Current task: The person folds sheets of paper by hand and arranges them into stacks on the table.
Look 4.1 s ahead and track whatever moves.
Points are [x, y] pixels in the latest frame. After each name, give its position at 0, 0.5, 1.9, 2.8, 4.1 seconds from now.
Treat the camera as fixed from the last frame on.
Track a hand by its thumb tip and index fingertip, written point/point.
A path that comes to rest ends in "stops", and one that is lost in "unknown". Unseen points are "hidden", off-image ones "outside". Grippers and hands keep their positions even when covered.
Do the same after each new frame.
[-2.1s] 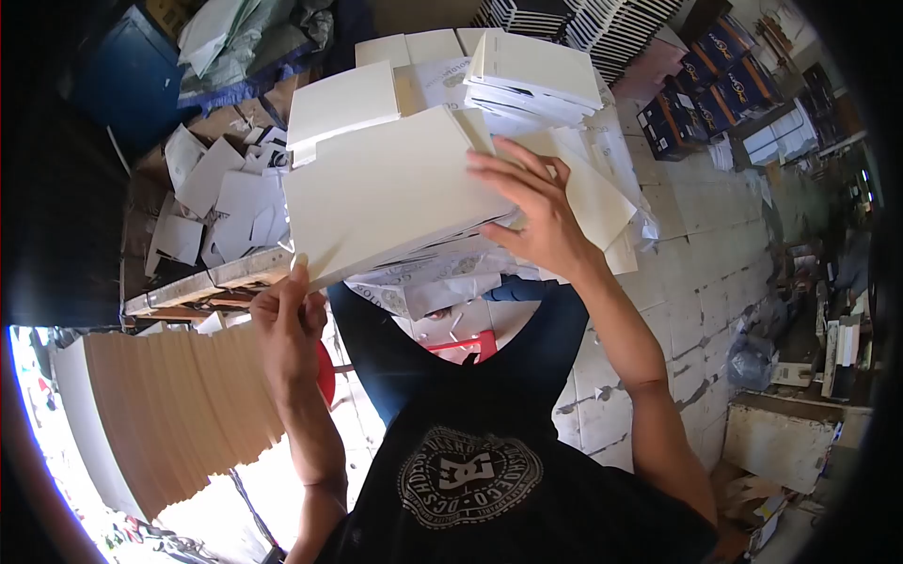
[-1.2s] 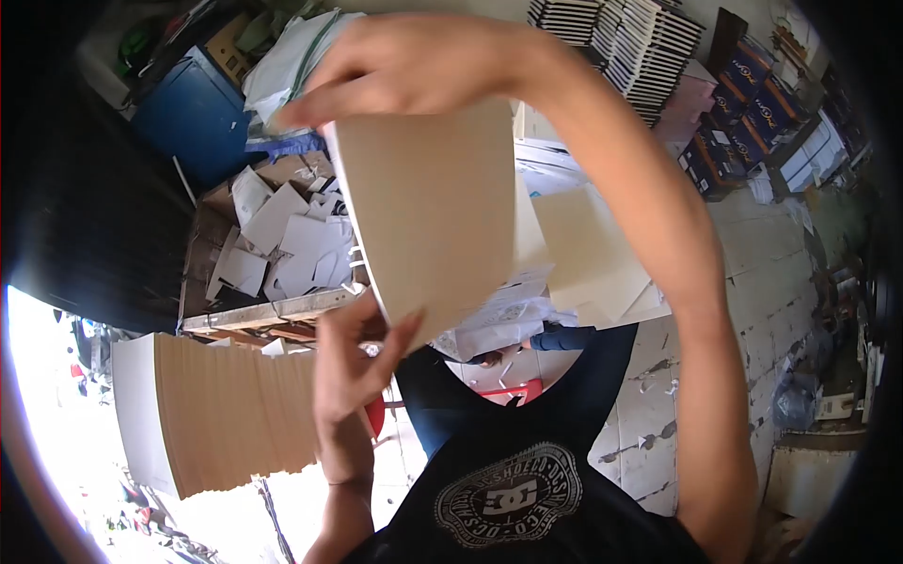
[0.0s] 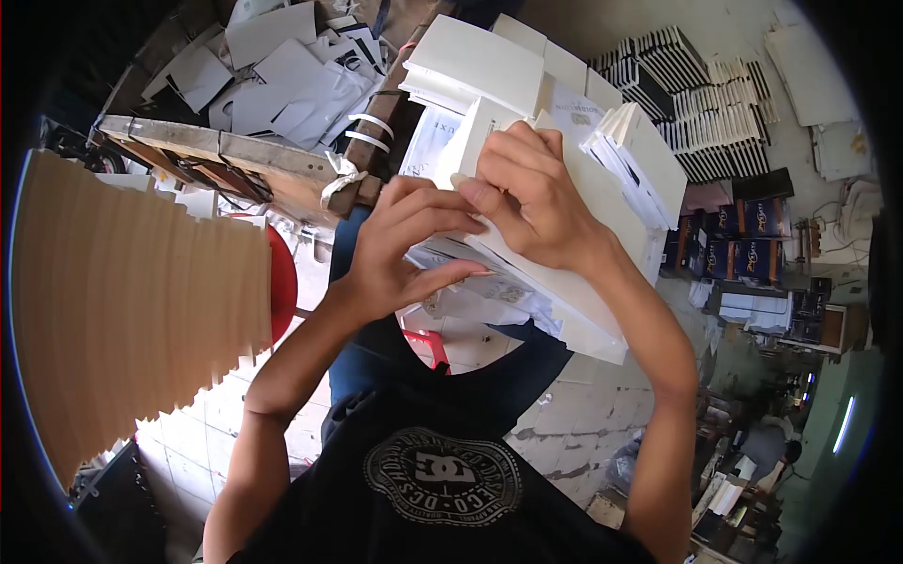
cream book block: [553, 240] [580, 226] [574, 224] [567, 214] [563, 218]
left hand: [477, 272]/[473, 225] [475, 259]/[468, 227] [475, 252]/[464, 229] [464, 248]/[461, 233] [462, 243]/[464, 237]
right hand: [466, 192]/[489, 201] [458, 193]/[495, 213] [444, 169]/[495, 197] [455, 165]/[489, 192] [454, 164]/[466, 159]

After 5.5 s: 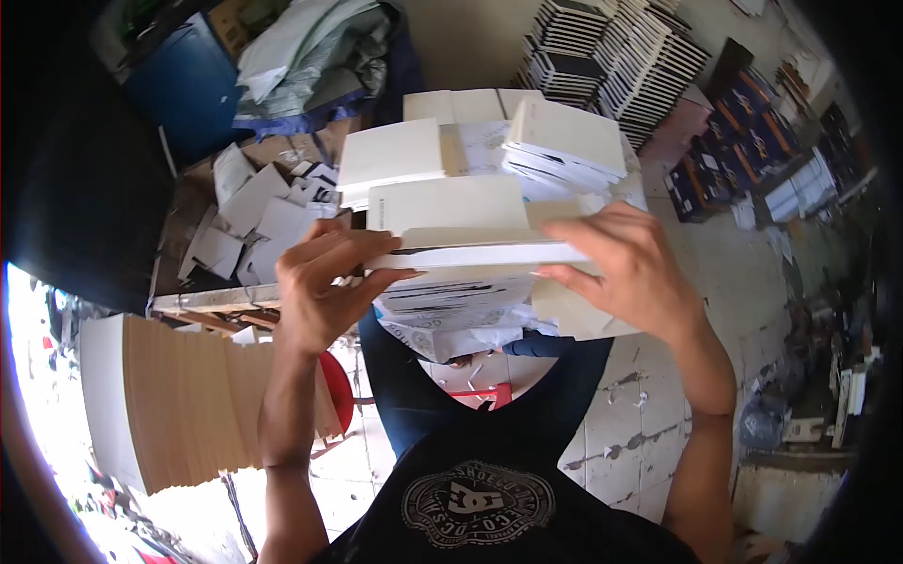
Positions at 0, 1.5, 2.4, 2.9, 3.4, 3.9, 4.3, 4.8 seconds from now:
cream book block: [480, 254] [569, 140] stops
cream folded paper sheet: [571, 289] [594, 256] [491, 405] [739, 218] [446, 186] [462, 222] [467, 225] [463, 231]
left hand: [398, 276]/[389, 243] [297, 211]/[308, 204] [560, 396]/[560, 373] [263, 240]/[220, 241] [381, 221]/[378, 221] [388, 236]/[369, 272] stops
right hand: [553, 269]/[556, 231] [631, 274]/[655, 264] [564, 386]/[561, 384] [822, 366]/[805, 330] [531, 226]/[540, 237] [521, 240]/[536, 250] [522, 241]/[537, 252] [522, 247]/[548, 257]

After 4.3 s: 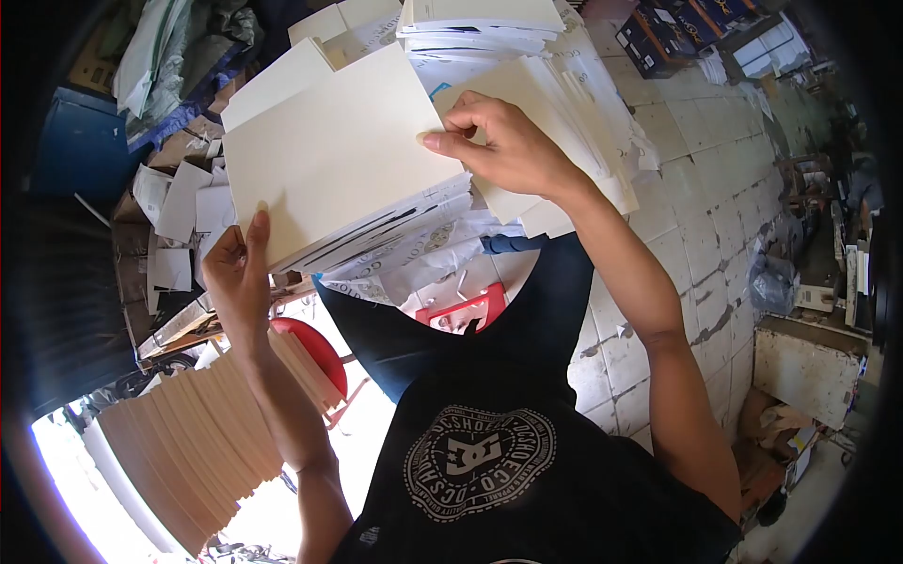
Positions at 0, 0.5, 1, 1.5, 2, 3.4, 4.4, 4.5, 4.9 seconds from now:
cream book block: [344, 164] [344, 164] [344, 164] [344, 164] [344, 164] [344, 164] [262, 79] [246, 56] [357, 164]
cream folded paper sheet: [343, 152] [341, 161] [337, 163] [323, 169] [319, 171] [314, 175] hidden hidden hidden
left hand: [260, 210]/[262, 255] [262, 214]/[263, 257] [265, 212]/[264, 254] [265, 256]/[246, 237] [285, 263]/[265, 265] [332, 286]/[291, 243] [254, 302]/[209, 275] [192, 277]/[186, 232] [271, 242]/[245, 225]
right hand: [427, 145]/[458, 151] [430, 151]/[475, 154] [445, 185]/[438, 149] [441, 183]/[434, 149] stops

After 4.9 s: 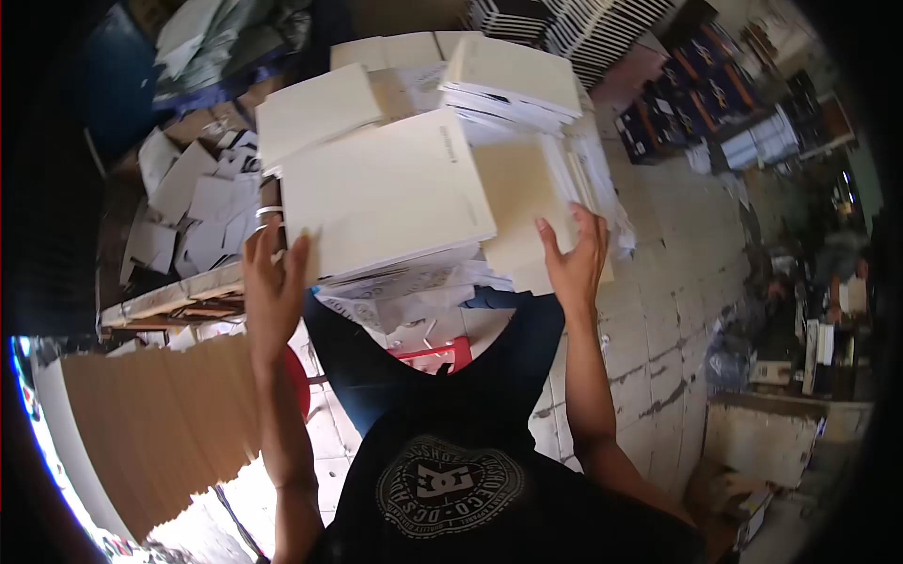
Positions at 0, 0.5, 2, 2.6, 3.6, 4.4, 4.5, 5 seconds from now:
cream folded paper sheet: [529, 204] [593, 198] [438, 375] [709, 102] [366, 194] [372, 190] [373, 188] [379, 195]
left hand: [301, 242]/[276, 218] [314, 320]/[281, 268] [513, 365]/[503, 348] [178, 275]/[168, 274] [299, 287]/[290, 281] [289, 273]/[306, 301] stops
right hand: [541, 223]/[573, 207] [659, 228]/[656, 223] [523, 350]/[522, 346] [837, 236]/[841, 210] [469, 199]/[478, 186] [461, 197]/[470, 201] [466, 195]/[482, 204] [463, 199]/[483, 210]

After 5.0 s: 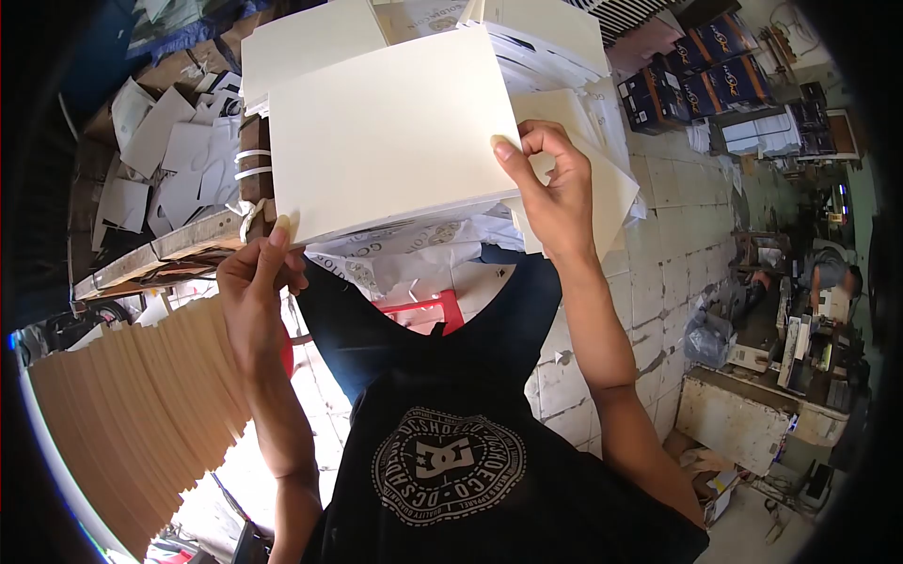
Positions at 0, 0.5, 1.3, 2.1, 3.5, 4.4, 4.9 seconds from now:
cream book block: hidden hidden [325, 62] [542, 26] stops
cream folded paper sheet: [595, 186] [595, 186] [595, 186] [595, 186] [487, 344] [672, 101] [427, 121]
left hand: [276, 226]/[295, 257] [277, 228]/[298, 249] [213, 273]/[243, 262] [218, 293]/[236, 290] [553, 335]/[556, 302] [129, 194]/[117, 161] [269, 168]/[260, 216]
right hand: [498, 147]/[519, 163] [442, 210]/[484, 121] [392, 58]/[385, 22] [608, 153]/[629, 130] [560, 314]/[557, 317] [801, 236]/[803, 216] [507, 137]/[520, 143]

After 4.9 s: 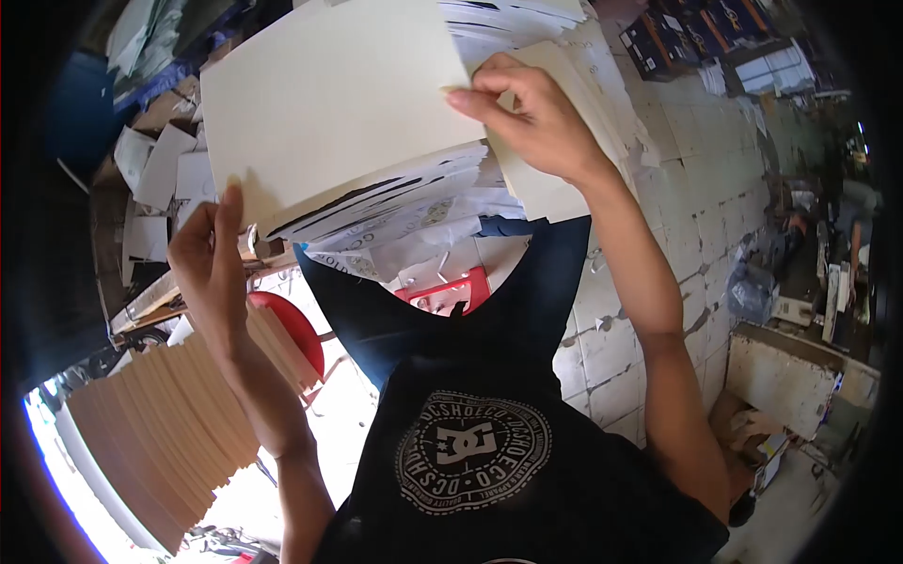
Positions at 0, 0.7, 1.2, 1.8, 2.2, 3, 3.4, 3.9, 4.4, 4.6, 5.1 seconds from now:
cream folded paper sheet: [339, 113] [357, 128] [360, 126] [364, 126] [356, 127] [337, 132] [336, 132] [335, 132] [323, 136] [323, 136] hidden
left hand: [229, 191]/[233, 234] [255, 195]/[260, 240] [254, 194]/[259, 239] [256, 193]/[261, 238] [259, 196]/[257, 244] [277, 244]/[257, 236] [266, 238]/[260, 236] [257, 239]/[237, 231] [267, 282]/[222, 258] [257, 314]/[227, 298] [200, 281]/[191, 213]
right hand: [449, 102]/[475, 106] [449, 120]/[470, 128] [448, 125]/[481, 132] [449, 124]/[485, 134] [460, 145]/[464, 120] [449, 163]/[448, 119] [450, 162]/[447, 118] [451, 162]/[448, 118] [424, 174]/[418, 104] [278, 260]/[257, 185] unknown

